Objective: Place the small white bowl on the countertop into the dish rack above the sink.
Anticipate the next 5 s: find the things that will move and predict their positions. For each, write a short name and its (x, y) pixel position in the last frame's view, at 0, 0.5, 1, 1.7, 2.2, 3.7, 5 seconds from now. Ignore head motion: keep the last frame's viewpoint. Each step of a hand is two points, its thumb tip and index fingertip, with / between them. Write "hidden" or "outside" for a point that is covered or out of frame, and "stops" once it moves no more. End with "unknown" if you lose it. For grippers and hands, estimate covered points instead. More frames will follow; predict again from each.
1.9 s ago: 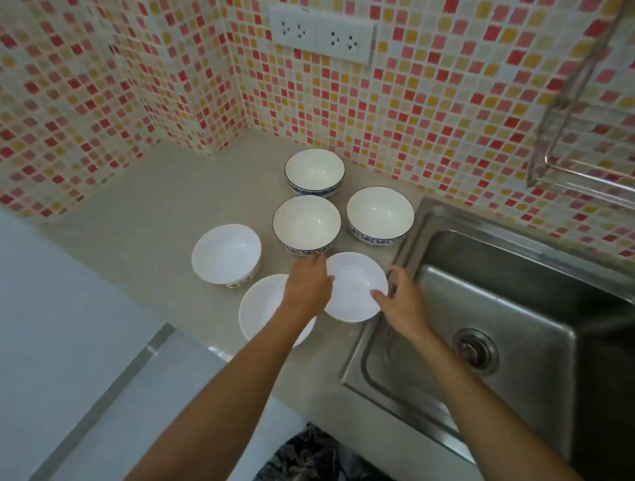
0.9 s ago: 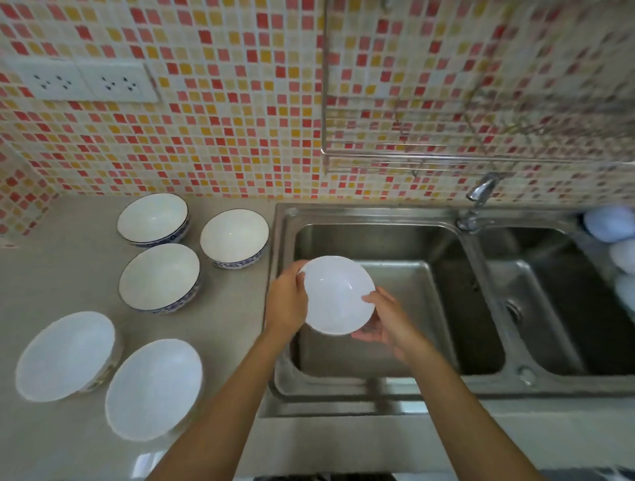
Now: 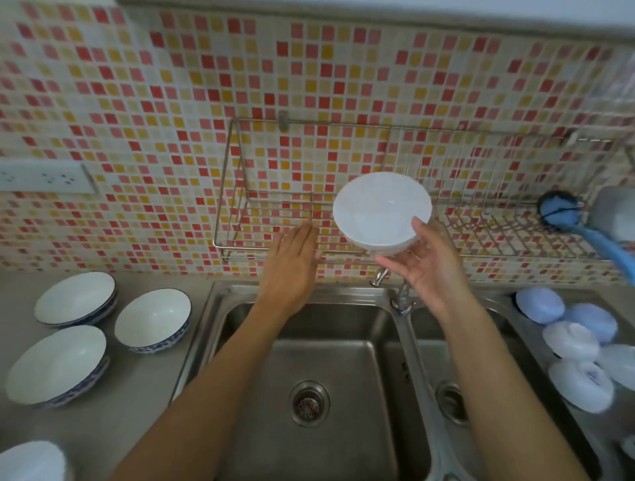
small white bowl with printed decoration: (382, 212) (348, 209) (340, 217) (348, 213) stops
small white bowl with bear print: (35, 464) (35, 464) (35, 464) (35, 464) (35, 464) (198, 358) (283, 203)
left hand: (318, 249)/(313, 225) (321, 251)/(310, 222) (322, 252)/(309, 225) (323, 254)/(309, 226) (215, 337)/(196, 302) (142, 350)/(148, 331) (263, 247)/(246, 215)
right hand: (406, 226)/(413, 213) (345, 235)/(366, 184) (351, 235)/(343, 201) (337, 236)/(351, 209) (254, 323)/(273, 283) (214, 369)/(221, 348) (291, 239)/(284, 184)

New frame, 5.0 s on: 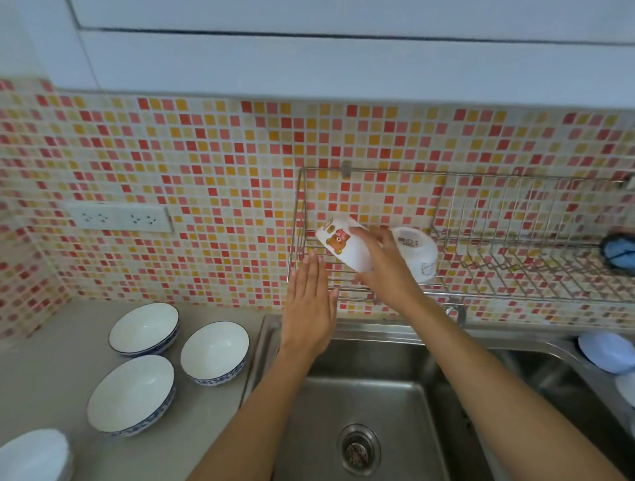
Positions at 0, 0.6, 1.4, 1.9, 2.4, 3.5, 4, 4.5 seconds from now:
small white bowl with bear print: (345, 243) (331, 251) (337, 250) stops
small white bowl with printed decoration: (35, 457) (35, 457) (35, 457) (35, 457) (35, 457) (125, 387) (314, 305) (435, 261)
left hand: (335, 287)/(319, 256) (335, 287)/(319, 259) (354, 270)/(335, 240) (317, 322)/(301, 287) (54, 431)/(46, 417) (23, 393)/(47, 382) (260, 291)/(270, 278) (361, 275)/(352, 257)
right hand: (357, 278)/(353, 227) (348, 276)/(330, 237) (402, 262)/(422, 237) (359, 323)/(373, 285) (130, 438)/(129, 399) (118, 404)/(126, 382) (327, 329)/(332, 309) (454, 282)/(469, 267)

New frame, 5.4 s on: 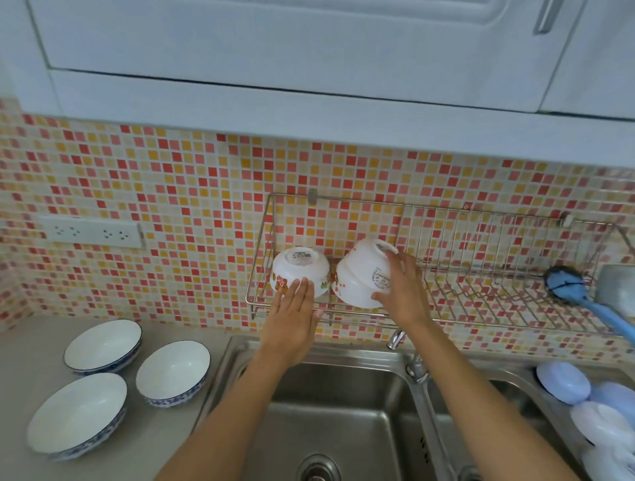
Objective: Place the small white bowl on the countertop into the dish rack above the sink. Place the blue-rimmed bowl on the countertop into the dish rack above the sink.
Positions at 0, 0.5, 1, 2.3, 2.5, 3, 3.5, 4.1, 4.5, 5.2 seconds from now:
blue-rimmed floral bowl: (78, 416) (78, 416) (78, 416) (82, 415) (83, 412) (150, 325) (309, 261) (336, 235) (327, 232) (291, 265)
left hand: (320, 308)/(310, 277) (321, 309)/(310, 279) (324, 313)/(311, 281) (44, 432)/(33, 420) (42, 416)/(46, 416) (110, 313)/(130, 315) (252, 275)/(271, 272) (273, 304)/(277, 283) stops
right hand: (374, 298)/(388, 251) (387, 300)/(371, 259) (365, 302)/(383, 275) (109, 427)/(114, 428) (111, 424)/(114, 419) (159, 335)/(164, 331) (320, 278)/(323, 272) (323, 252)/(349, 235) (307, 253)/(337, 229) (298, 294)/(300, 245)

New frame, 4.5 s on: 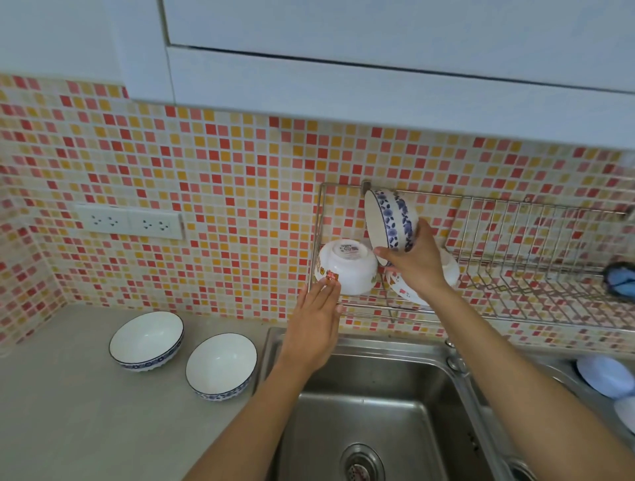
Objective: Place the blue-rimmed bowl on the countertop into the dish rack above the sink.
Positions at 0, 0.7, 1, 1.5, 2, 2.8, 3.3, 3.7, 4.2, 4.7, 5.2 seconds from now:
blue-rimmed floral bowl: (390, 226) (345, 259) (345, 266) stops
blue-rimmed floral bowl: (221, 366) (221, 366) (221, 366) (221, 366) (221, 366) (221, 366) (225, 367) (243, 382) (335, 360) (457, 306) (494, 238)
left hand: (340, 303)/(338, 277) (341, 303)/(338, 277) (341, 303)/(338, 279) (356, 304)/(338, 268) (369, 288)/(354, 255) (221, 364)/(196, 347) (191, 381)/(188, 372) (206, 392)/(207, 382) (292, 353)/(296, 337) (396, 302)/(387, 280) (397, 318)/(381, 283)
right hand: (372, 249)/(401, 224) (355, 290)/(357, 239) (356, 297)/(350, 251) (394, 280)/(412, 251) (407, 284)/(439, 257) (285, 403)/(303, 374) (244, 379)/(253, 366) (266, 399)/(275, 378) (359, 402)/(346, 382) (486, 339)/(476, 321) (484, 271)/(519, 236)

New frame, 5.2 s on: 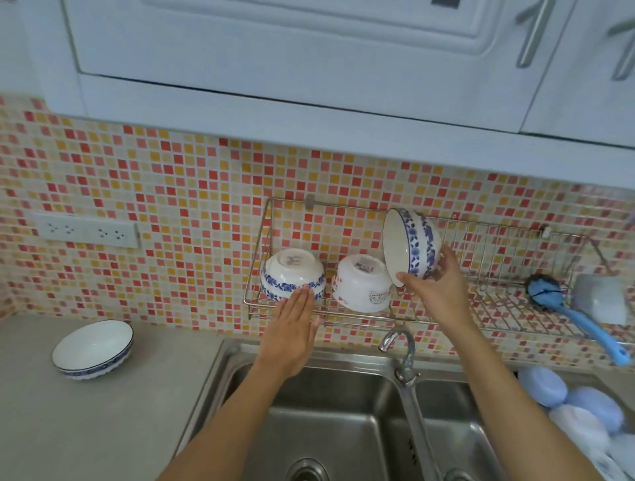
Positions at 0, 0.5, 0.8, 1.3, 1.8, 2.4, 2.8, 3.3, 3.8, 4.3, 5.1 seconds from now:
blue-rimmed floral bowl: (411, 247) (362, 275) (359, 278) (368, 279) stops
blue-rimmed patterned bowl: (93, 349) (93, 349) (93, 349) (93, 349) (93, 349) (93, 349) (93, 349) (98, 353) (164, 344) (280, 291) (327, 240)
left hand: (320, 318)/(311, 287) (319, 316)/(310, 286) (319, 316)/(310, 286) (321, 319)/(311, 288) (304, 327)/(304, 294) (87, 346)/(97, 329) (66, 339)/(59, 327) (60, 361)/(63, 355) (132, 337)/(146, 319) (225, 275)/(252, 277) (277, 307)/(269, 280)
right hand: (397, 275)/(428, 245) (373, 304)/(375, 258) (376, 310)/(367, 264) (352, 322)/(371, 291) (347, 332)/(371, 305) (154, 376)/(164, 352) (111, 348)/(143, 339) (112, 368)/(124, 364) (163, 365)/(177, 356) (294, 323)/(296, 304) (315, 274)/(342, 232)

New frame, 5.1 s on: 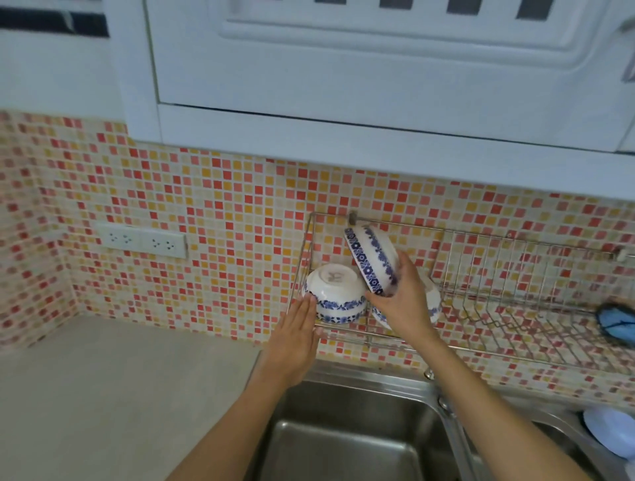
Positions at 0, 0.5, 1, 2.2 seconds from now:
blue-rimmed patterned bowl: (373, 259) (338, 283) (335, 283) (346, 286)
left hand: (321, 326)/(313, 297) (320, 323)/(312, 295) (323, 325)/(313, 296) (359, 297)/(330, 266)
right hand: (360, 293)/(389, 250) (348, 311)/(351, 262) (363, 308)/(343, 266) (393, 307)/(426, 281)

